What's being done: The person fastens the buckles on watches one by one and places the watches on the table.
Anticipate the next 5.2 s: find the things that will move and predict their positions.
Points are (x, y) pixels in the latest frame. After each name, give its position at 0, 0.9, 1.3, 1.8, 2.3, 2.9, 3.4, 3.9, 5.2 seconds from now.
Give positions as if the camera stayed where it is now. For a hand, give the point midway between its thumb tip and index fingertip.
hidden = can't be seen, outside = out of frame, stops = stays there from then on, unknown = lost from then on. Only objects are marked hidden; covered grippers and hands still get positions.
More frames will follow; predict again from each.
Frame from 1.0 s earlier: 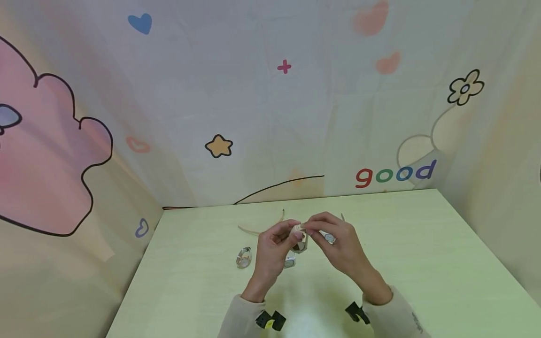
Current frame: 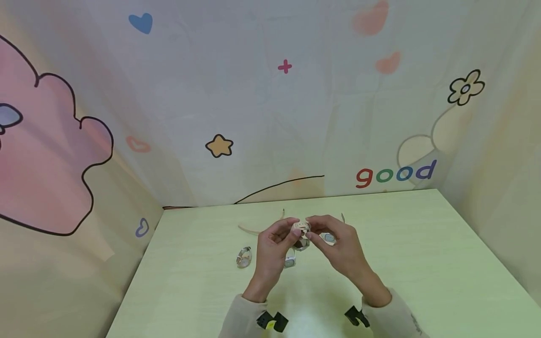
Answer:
cream square-faced watch: (302, 238) (313, 240) (322, 241) (337, 243) (348, 246) (352, 253) (353, 257) stops
left hand: (301, 223) (309, 228) (316, 228) (329, 230) (339, 234) (343, 241) (343, 246) (344, 248) (324, 239)
right hand: (308, 224) (319, 225) (328, 227) (341, 229) (350, 232) (354, 237) (353, 241) (355, 242) (347, 235)

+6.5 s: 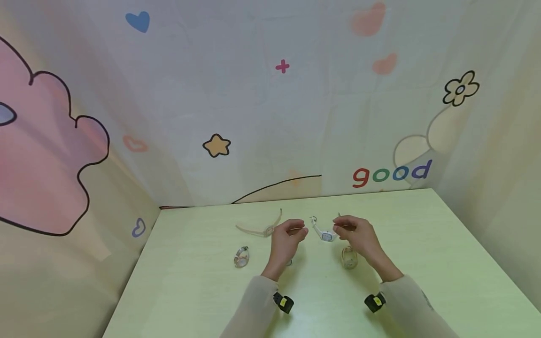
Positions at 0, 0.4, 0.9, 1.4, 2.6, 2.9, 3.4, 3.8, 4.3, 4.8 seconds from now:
white square-faced watch: (326, 236) (326, 236) (326, 236) (327, 236) (328, 237) (329, 238) (330, 237) (331, 232) (335, 228) (334, 224)
left hand: (307, 222) (315, 219) (314, 220) (315, 220) (318, 226) (317, 227) (319, 228) (320, 224) (323, 220) (321, 220)
right hand: (333, 221) (338, 217) (342, 218) (342, 220) (339, 226) (339, 227) (341, 228) (344, 224) (348, 220) (349, 214)

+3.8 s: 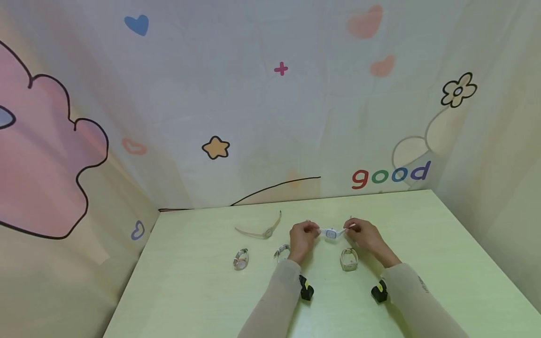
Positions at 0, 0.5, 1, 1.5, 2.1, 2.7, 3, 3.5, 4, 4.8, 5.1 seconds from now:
white square-faced watch: (330, 234) (334, 230) (334, 226) (334, 220) (332, 217) (333, 215) (332, 216) (330, 216) (326, 219) (317, 225) (315, 227)
left hand: (319, 226) (322, 222) (321, 221) (322, 218) (320, 215) (312, 206) (306, 203) (307, 202) (303, 202) (298, 203) (297, 204)
right hand: (343, 226) (347, 222) (348, 216) (350, 205) (349, 204) (351, 203) (355, 200) (353, 200) (348, 198) (337, 198) (333, 200)

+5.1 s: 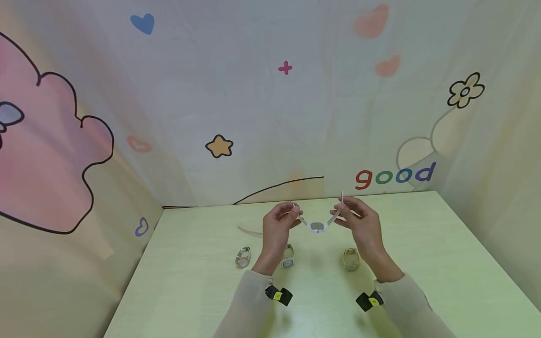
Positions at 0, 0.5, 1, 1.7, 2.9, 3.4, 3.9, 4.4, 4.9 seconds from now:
white square-faced watch: (317, 227) (310, 233) (307, 237) (303, 240) (299, 244) (297, 245) (297, 244) (298, 242) (301, 242)
left hand: (300, 204) (296, 211) (294, 213) (293, 214) (299, 220) (298, 219) (296, 218) (296, 215) (301, 219)
right hand: (336, 200) (327, 207) (320, 214) (310, 221) (305, 225) stops

